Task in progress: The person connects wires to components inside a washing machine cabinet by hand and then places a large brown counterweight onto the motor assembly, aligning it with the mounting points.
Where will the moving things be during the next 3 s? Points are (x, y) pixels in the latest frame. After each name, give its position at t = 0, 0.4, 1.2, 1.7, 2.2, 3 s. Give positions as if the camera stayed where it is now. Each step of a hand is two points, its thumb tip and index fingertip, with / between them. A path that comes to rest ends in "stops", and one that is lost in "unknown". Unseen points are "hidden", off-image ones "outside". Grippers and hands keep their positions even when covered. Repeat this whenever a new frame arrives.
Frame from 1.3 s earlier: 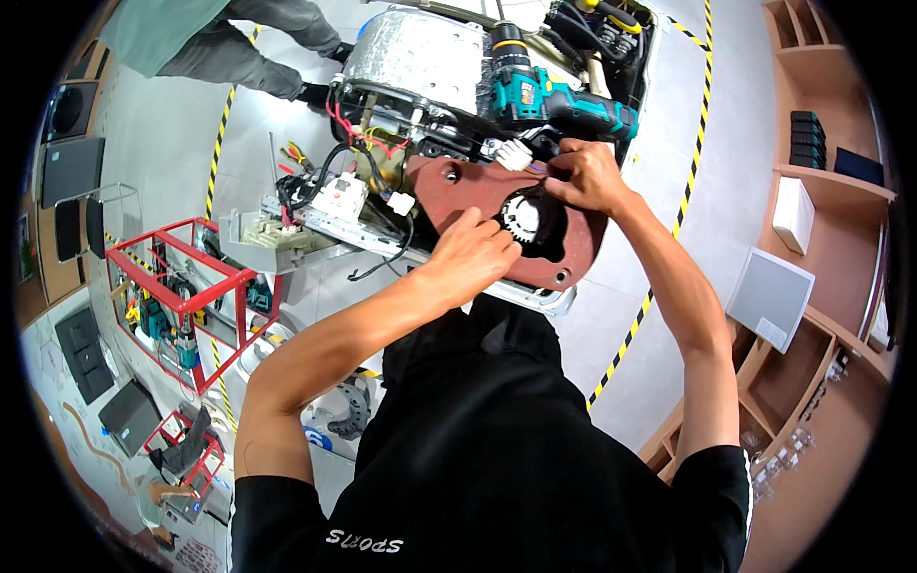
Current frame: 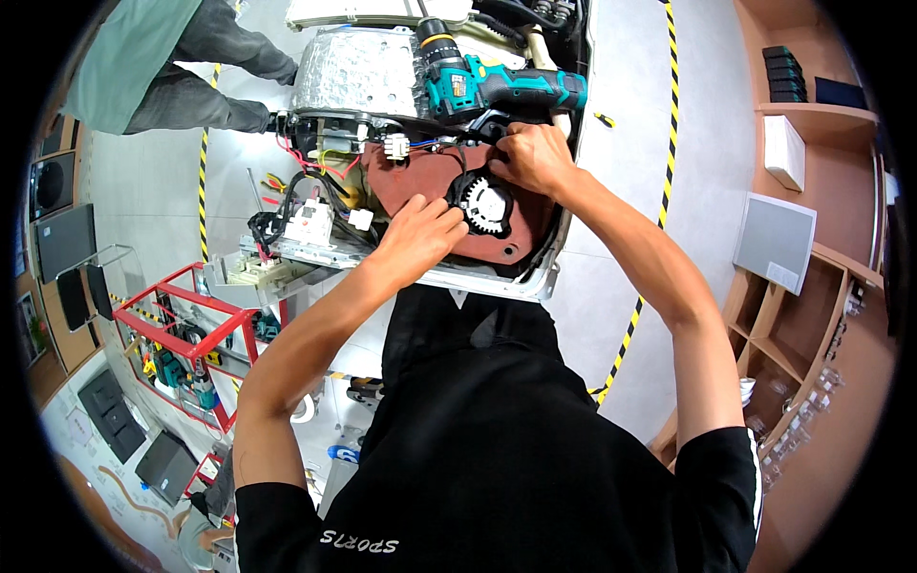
left hand: (443, 239)/(457, 229) (459, 242)/(464, 235) stops
right hand: (496, 163)/(504, 154) (507, 162)/(512, 154) (512, 169)/(520, 153) (498, 161)/(513, 151) (504, 161)/(507, 148) (526, 148)/(532, 133)

